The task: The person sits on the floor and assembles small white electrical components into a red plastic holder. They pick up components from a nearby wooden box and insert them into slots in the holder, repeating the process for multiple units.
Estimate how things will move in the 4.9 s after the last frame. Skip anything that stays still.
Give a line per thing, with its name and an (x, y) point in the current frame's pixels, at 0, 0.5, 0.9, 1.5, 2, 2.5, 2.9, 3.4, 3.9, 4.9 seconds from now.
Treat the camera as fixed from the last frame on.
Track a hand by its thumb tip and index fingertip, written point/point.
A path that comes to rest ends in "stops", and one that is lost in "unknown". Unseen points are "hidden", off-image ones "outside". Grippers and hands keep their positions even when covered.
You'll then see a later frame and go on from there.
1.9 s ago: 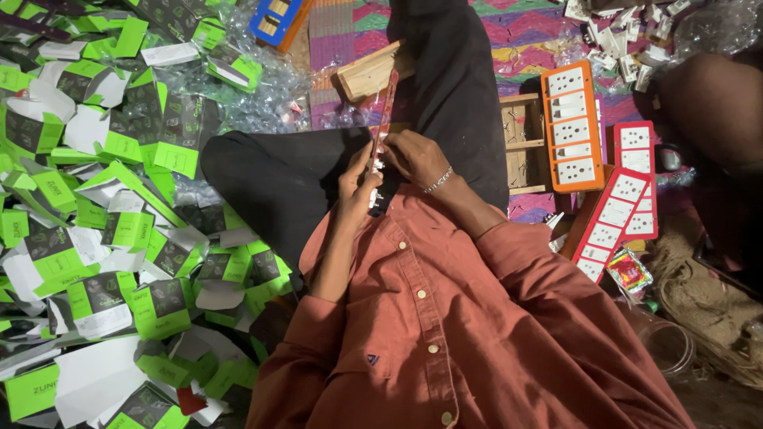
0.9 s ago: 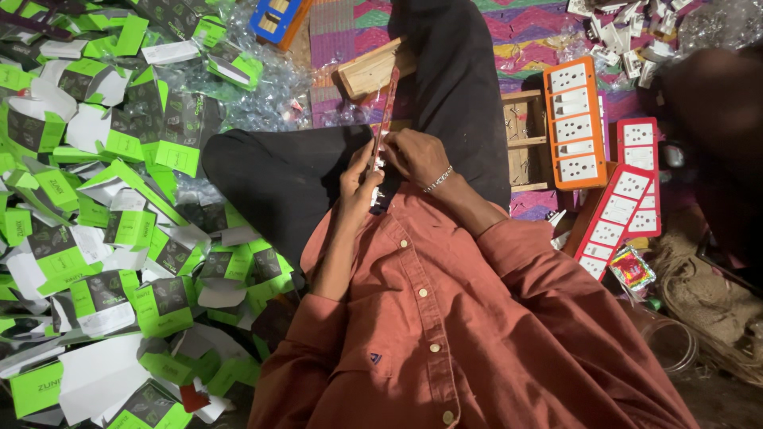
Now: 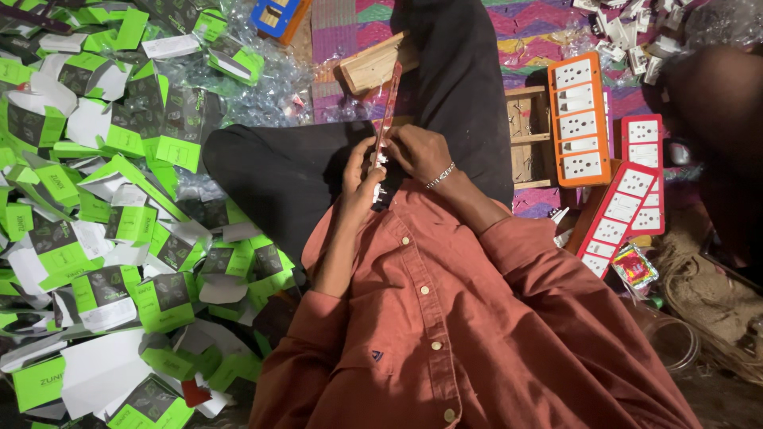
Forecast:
left hand: (382, 171)/(376, 139) (384, 170)/(379, 140) (387, 172)/(385, 143) (386, 172)/(386, 143) (386, 173)/(388, 144) (385, 171)/(382, 139) (386, 173)/(385, 142) stops
right hand: (387, 143)/(391, 136) (389, 144)/(394, 139) (394, 145)/(398, 140) (394, 144)/(398, 139) (393, 144)/(396, 137) (389, 144)/(393, 134) (393, 137)/(395, 126) (400, 138)/(399, 132) stops

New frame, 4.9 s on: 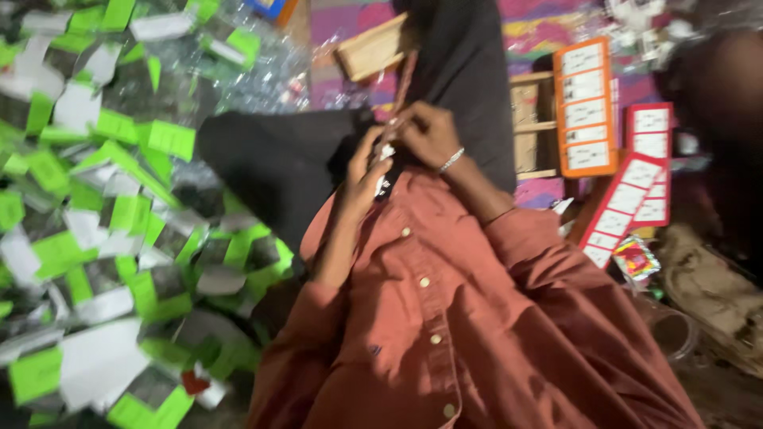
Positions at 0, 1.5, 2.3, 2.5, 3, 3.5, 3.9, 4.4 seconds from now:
red plastic switchboard plate: (392, 122) (378, 122) (379, 129) (376, 126) (398, 147) stops
left hand: (388, 162)/(386, 131) (377, 152)/(375, 124) (383, 159)/(375, 125) (387, 163)/(355, 114) (395, 174)/(394, 125) (397, 173)/(389, 127) (392, 180)/(386, 144) (390, 177)/(388, 149)
right hand: (400, 120)/(400, 120) (380, 126)/(384, 112) (387, 115)/(386, 111) (464, 108)/(467, 107) (491, 127)/(493, 107) (495, 125)/(497, 112) (504, 128)/(499, 118) (504, 126)/(505, 121)

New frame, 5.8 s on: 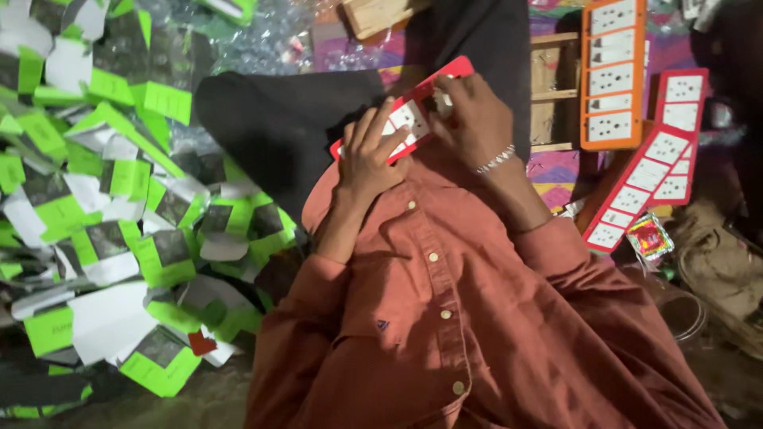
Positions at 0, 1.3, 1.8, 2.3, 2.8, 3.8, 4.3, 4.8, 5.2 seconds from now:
red plastic switchboard plate: (402, 117) (418, 120) (417, 121) (418, 126) (417, 120) (410, 116) (411, 116) (415, 116) (411, 123)
small white switch module: (444, 102) (444, 109) (444, 106) (455, 115) (445, 104) (434, 102) (437, 103) (442, 105) (434, 111)
left hand: (403, 151)/(405, 130) (415, 151)/(416, 132) (415, 153)/(418, 133) (418, 150)/(422, 131) (420, 146)/(422, 117) (431, 124)/(417, 87) (436, 128)/(422, 85) (436, 126)/(424, 88) (430, 133)/(418, 94)
right hand: (436, 120)/(439, 90) (440, 127)/(452, 108) (457, 123)/(462, 97) (464, 114)/(454, 105) (461, 119)/(458, 94) (522, 74)/(527, 69) (523, 67)/(535, 61) (540, 44)/(532, 47) (563, 43)/(569, 46)

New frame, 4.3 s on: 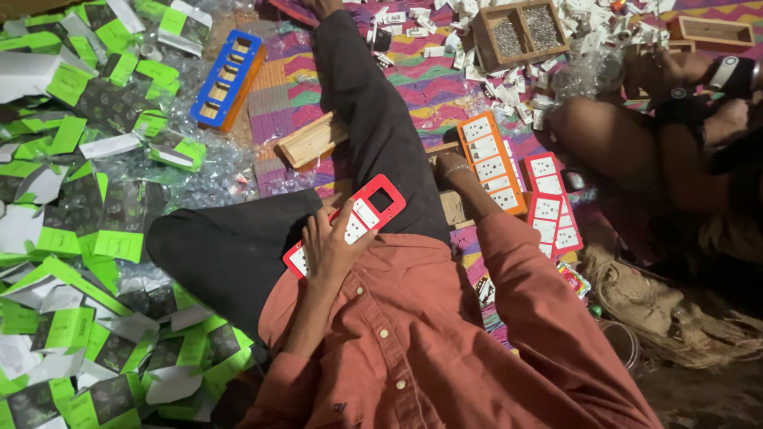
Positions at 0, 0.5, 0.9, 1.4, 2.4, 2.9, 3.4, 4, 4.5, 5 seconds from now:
right hand: (430, 174)/(438, 169) (436, 158)/(431, 160) (451, 155)/(457, 156) (438, 146)/(437, 142) (437, 199)/(434, 204) (390, 167)/(390, 173) (379, 201)/(381, 198) (373, 205)/(374, 200) (369, 210)/(369, 197) (365, 208)/(365, 195)

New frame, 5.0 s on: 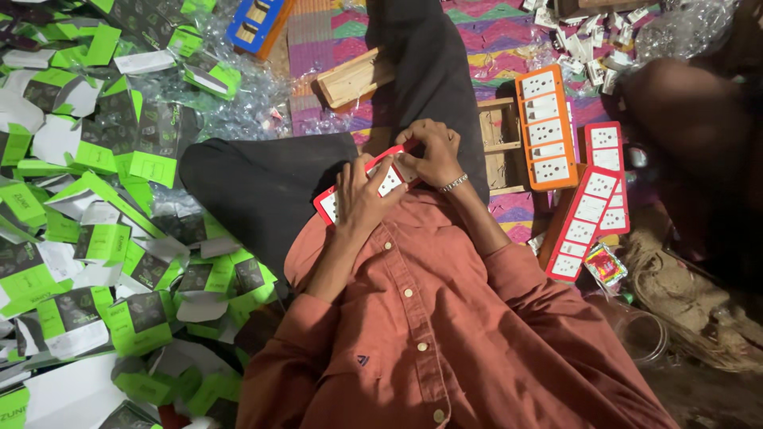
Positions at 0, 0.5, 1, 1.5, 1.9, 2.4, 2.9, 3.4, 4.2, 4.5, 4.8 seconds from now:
red plastic switchboard plate: (372, 181) (372, 182) (375, 172) (373, 166) (317, 147) (313, 162) (309, 163) (330, 158) (332, 157) (325, 158) (321, 158)
small white switch module: (403, 167) (402, 166) (400, 165) (395, 156) (309, 129) (302, 142) (298, 143) (323, 139) (328, 140) (320, 141) (315, 142)
left hand: (403, 188)/(389, 155) (409, 198)/(395, 156) (394, 196)/(390, 155) (389, 182)/(383, 139) (317, 165)/(330, 135) (306, 168)/(321, 144) (302, 167)/(321, 146) (323, 164)/(347, 142) (326, 167)/(352, 144) (319, 171)/(344, 145) (313, 171)/(340, 148)
right hand: (399, 158)/(401, 144) (405, 143)/(407, 137) (427, 126)/(428, 122) (439, 123)/(438, 119) (518, 126)/(513, 126) (490, 167)/(501, 172) (477, 144)/(479, 141) (483, 127)/(483, 126) (497, 115)/(500, 108) (495, 114)/(505, 111) (475, 120)/(491, 119)

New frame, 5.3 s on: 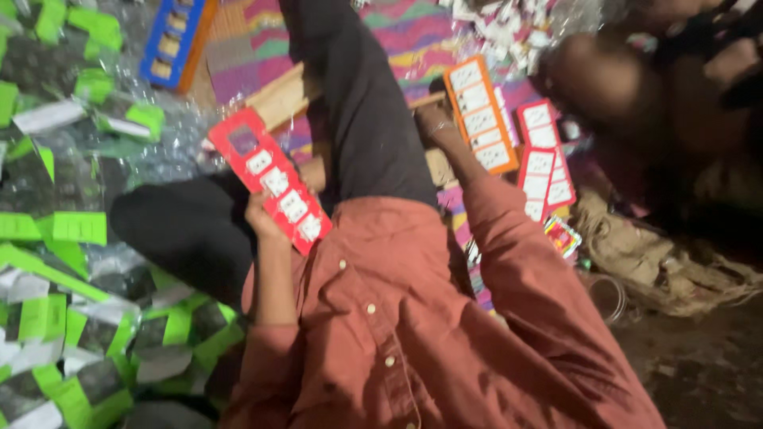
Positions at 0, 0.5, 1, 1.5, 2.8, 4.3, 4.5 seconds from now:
red plastic switchboard plate: (271, 181) (276, 177) (278, 177) (291, 170) (295, 169) (289, 172) (288, 173)
small white switch module: (259, 162) (263, 155) (265, 156) (281, 152) (283, 148) (279, 151) (277, 150)
left hand: (261, 190)/(282, 160) (267, 184)/(285, 157) (269, 183)/(287, 157) (285, 182)/(304, 157) (291, 176)/(299, 156) (285, 180)/(291, 165) (283, 180)/(289, 164)
right hand: (413, 125)/(415, 116) (407, 121)/(412, 118) (418, 110)/(435, 109) (332, 128)/(336, 125) (297, 149)/(299, 140) (290, 147)/(296, 142) (292, 151)/(290, 142)

